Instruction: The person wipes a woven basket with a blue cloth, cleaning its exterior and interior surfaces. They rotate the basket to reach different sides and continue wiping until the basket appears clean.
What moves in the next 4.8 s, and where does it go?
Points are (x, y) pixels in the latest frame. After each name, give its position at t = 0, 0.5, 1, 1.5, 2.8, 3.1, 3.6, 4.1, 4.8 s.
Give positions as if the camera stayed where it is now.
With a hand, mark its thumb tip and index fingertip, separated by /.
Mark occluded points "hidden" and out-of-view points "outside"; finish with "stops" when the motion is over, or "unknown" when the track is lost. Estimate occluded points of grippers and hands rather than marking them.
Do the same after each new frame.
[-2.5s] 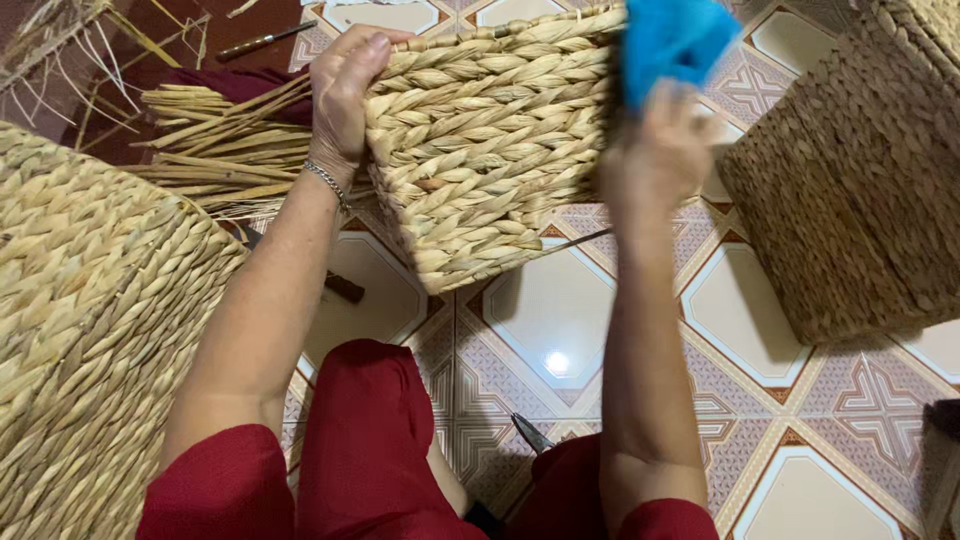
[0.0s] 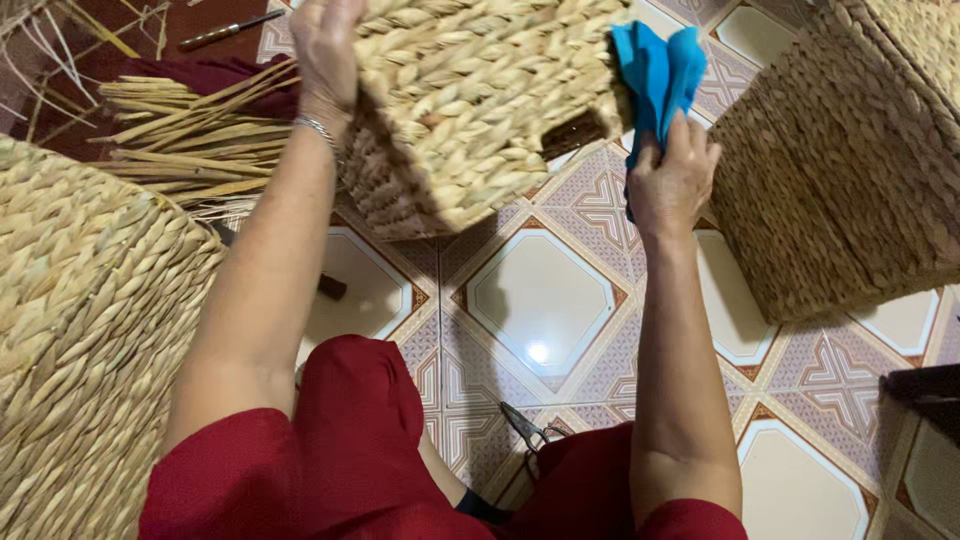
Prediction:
small rectangular woven basket: (473, 105) (503, 107) (506, 172) (537, 193) (584, 281) (587, 250) (585, 257) (593, 236) (587, 237)
blue cloth: (657, 78) (373, 125) (646, 66) (616, 162) (847, 256) (586, 193) (781, 238) (459, 239) (660, 193)
left hand: outside (332, 24)/(357, 20) (426, 83)/(449, 80) (512, 165)/(537, 133) (448, 277)/(407, 237) (433, 258)/(413, 231) (456, 264)/(431, 219) (419, 248)/(425, 221) (442, 241)/(421, 199)
right hand: (650, 132)/(664, 109) (451, 185)/(421, 139) (618, 141)/(632, 101) (566, 260)/(633, 191) (787, 288)/(833, 288) (570, 252)/(581, 217) (765, 298)/(794, 259) (465, 311)/(460, 261) (621, 245)/(662, 210)

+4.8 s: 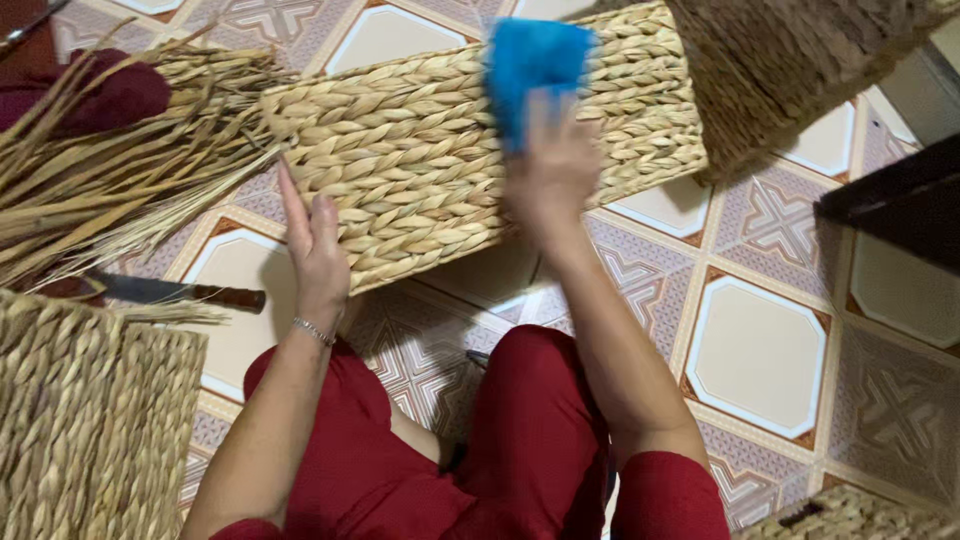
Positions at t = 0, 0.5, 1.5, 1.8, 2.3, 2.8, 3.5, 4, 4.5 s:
small rectangular woven basket: (480, 147) (496, 143) (489, 142) (494, 142) (508, 132) (504, 116) (486, 115) (484, 92) (452, 124)
blue cloth: (537, 72) (560, 49) (666, 67) (586, 50) (481, 72) (467, 33) (680, 51) (338, 124) (645, 64)
left hand: (324, 200)/(284, 161) (329, 201)/(290, 158) (328, 192)/(291, 150) (325, 194)/(289, 155) (340, 195)/(302, 160) (339, 174)/(299, 139) (343, 175)/(298, 137) (312, 128)/(276, 90) (343, 171)/(294, 130)
right hand: (518, 144)/(543, 90) (581, 128)/(573, 72) (655, 135)/(677, 90) (583, 129)/(586, 70) (532, 147)/(506, 97) (495, 119)/(479, 74) (671, 112)/(684, 83) (414, 189)/(361, 143) (635, 107)/(639, 76)

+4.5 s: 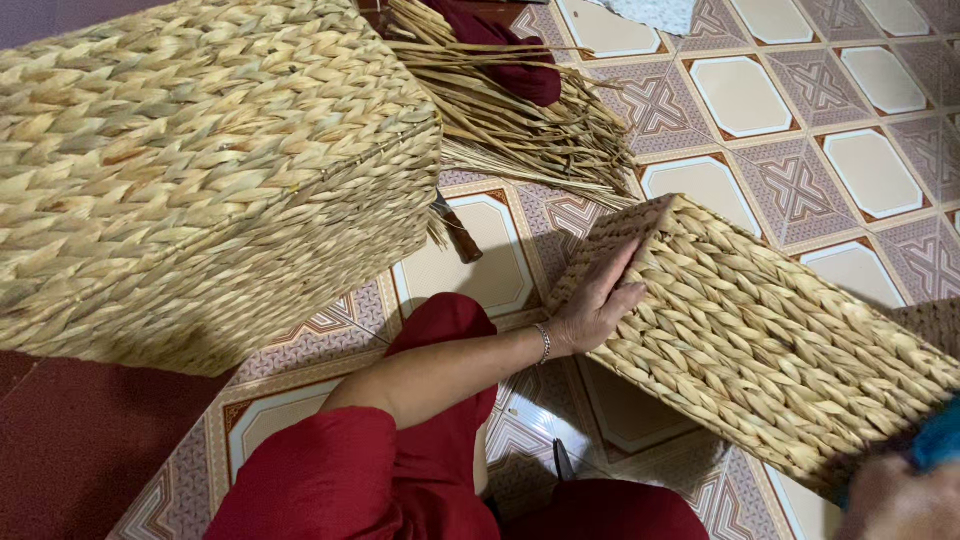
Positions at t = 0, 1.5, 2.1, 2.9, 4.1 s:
small rectangular woven basket: (765, 345) (722, 428) (754, 314) (875, 428) (864, 348)
blue cloth: (938, 440) (634, 357) (932, 413) outside outside
left hand: (644, 288)/(639, 233) (586, 290)/(590, 301) (583, 250)/(587, 229) (720, 379)/(701, 301) (871, 226)/(865, 204)
right hand: (889, 457)/(921, 441) (613, 437)/(639, 384) (831, 490)/(934, 476) outside outside

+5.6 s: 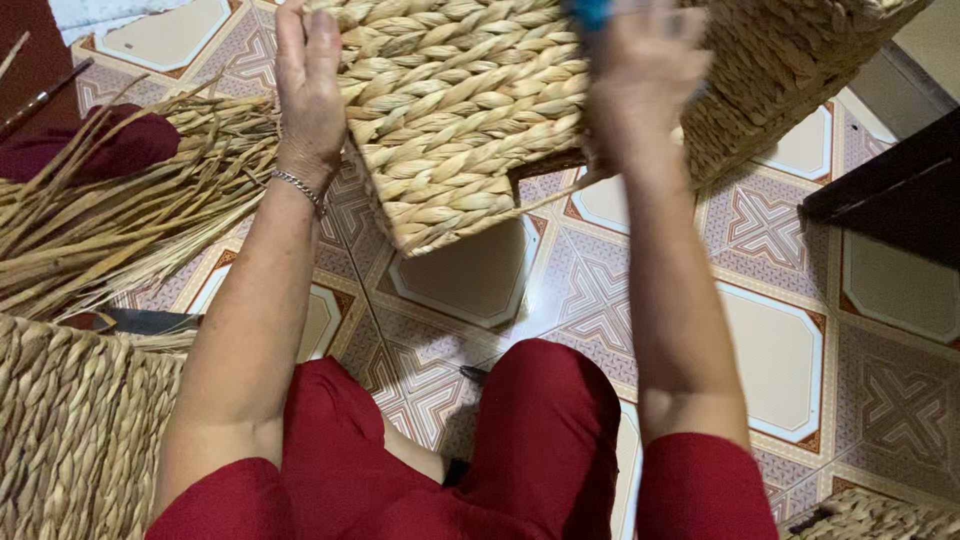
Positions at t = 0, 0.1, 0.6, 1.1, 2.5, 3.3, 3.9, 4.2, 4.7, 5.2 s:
small rectangular woven basket: (502, 105) (495, 109) (492, 84) (503, 101) (512, 86) (522, 83) (506, 106) (496, 119) (512, 145) (482, 192)
blue cloth: (593, 15) (662, 0) (309, 91) outside (342, 125) (394, 86) outside (627, 2) (747, 142) (758, 132)
left hand: (328, 18)/(334, 8) (336, 21)/(342, 3) (312, 20)/outside (340, 25)/(349, 3) (315, 26)/(324, 16) (321, 8)/(331, 33) (356, 180)/(360, 189) (367, 212)/(371, 219) (308, 153)/(285, 130) (301, 176)/(273, 141)
right hand: (625, 51)/outside (654, 21)/outside (341, 197)/(324, 138) (664, 36)/outside (381, 211)/(360, 177) (374, 201)/(405, 116) (616, 103)/(640, 30) (635, 80)/(648, 10) (738, 155)/(734, 154) (708, 178)/(733, 155)

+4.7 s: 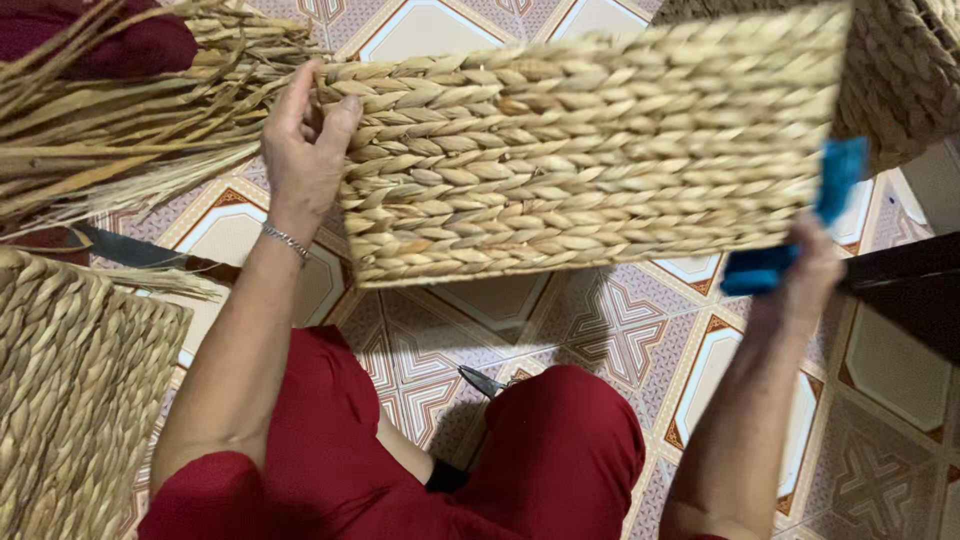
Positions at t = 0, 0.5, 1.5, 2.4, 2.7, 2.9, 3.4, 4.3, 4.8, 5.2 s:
small rectangular woven basket: (578, 150) (533, 193) (521, 217) (527, 219) (526, 207) (524, 203) (545, 189) (542, 210) (538, 223) (508, 235)
blue cloth: (818, 202) (834, 195) (752, 151) (736, 166) (547, 156) (316, 230) (734, 147) (748, 153) (379, 215) (743, 186)
left hand: (355, 109)/(332, 77) (343, 135)/(317, 87) (351, 144)/(352, 126) (348, 147)/(352, 128) (336, 127)/(342, 114) (319, 117)/(326, 106) (350, 116)/(355, 97) (334, 130)/(369, 115) (317, 139)/(330, 133) (308, 161)/(333, 150)
right hand: (806, 214)/(798, 210) (767, 229)/(800, 212) (709, 196)/(748, 167) (699, 216)/(734, 185) (540, 224)/(548, 179) (360, 299)/(332, 256) (698, 195)/(732, 171) (707, 202)/(749, 177) (448, 271)/(422, 241) (688, 233)/(738, 205)

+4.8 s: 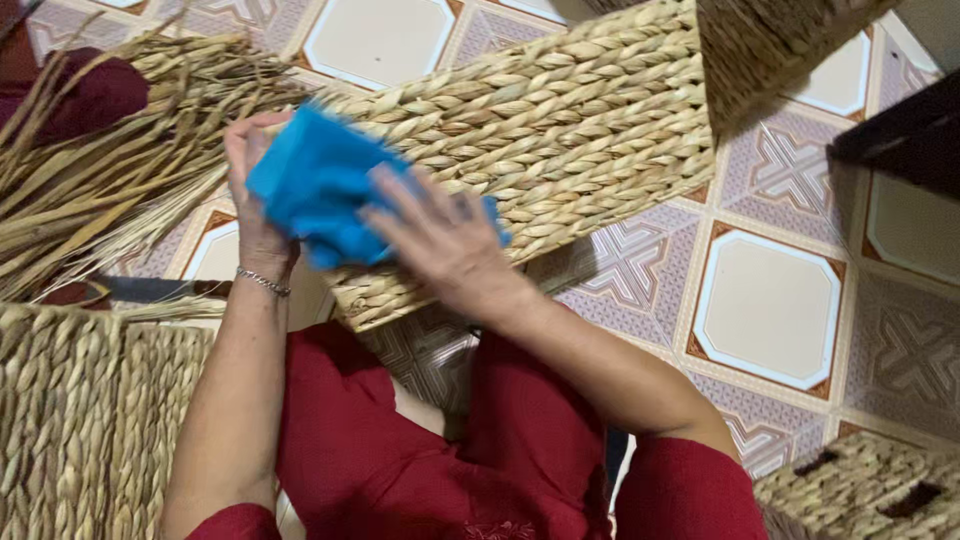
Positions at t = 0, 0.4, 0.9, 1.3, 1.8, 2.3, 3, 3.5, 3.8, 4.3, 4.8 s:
small rectangular woven basket: (502, 162) (472, 180) (511, 183) (495, 192) (493, 139) (493, 155) (511, 145) (496, 135) (519, 148) (513, 153) (493, 157)
blue cloth: (330, 187) (706, 66) (326, 215) (742, 82) (749, 104) (759, 142) (429, 129) (570, 44) (320, 124) (615, 66) (433, 200)
left hand: (257, 129)/(271, 122) (248, 151)/(274, 136) (260, 172)/(277, 155) (274, 177)/(285, 152) (304, 195)/(301, 149) (400, 270)/(353, 233) (452, 308)/(413, 259) (464, 280)/(399, 233) (459, 287)/(423, 244) (465, 298)/(424, 252) (426, 303)/(399, 255)
right hand: (416, 229)/(379, 203) (661, 134)/(706, 89) (421, 217)/(381, 222) (721, 112)/(735, 88) (715, 147)/(732, 125) (720, 177)/(753, 154) (487, 167)/(455, 135) (552, 93)/(583, 65) (364, 175)/(341, 132) (596, 122)/(616, 93) (499, 248)/(475, 210)

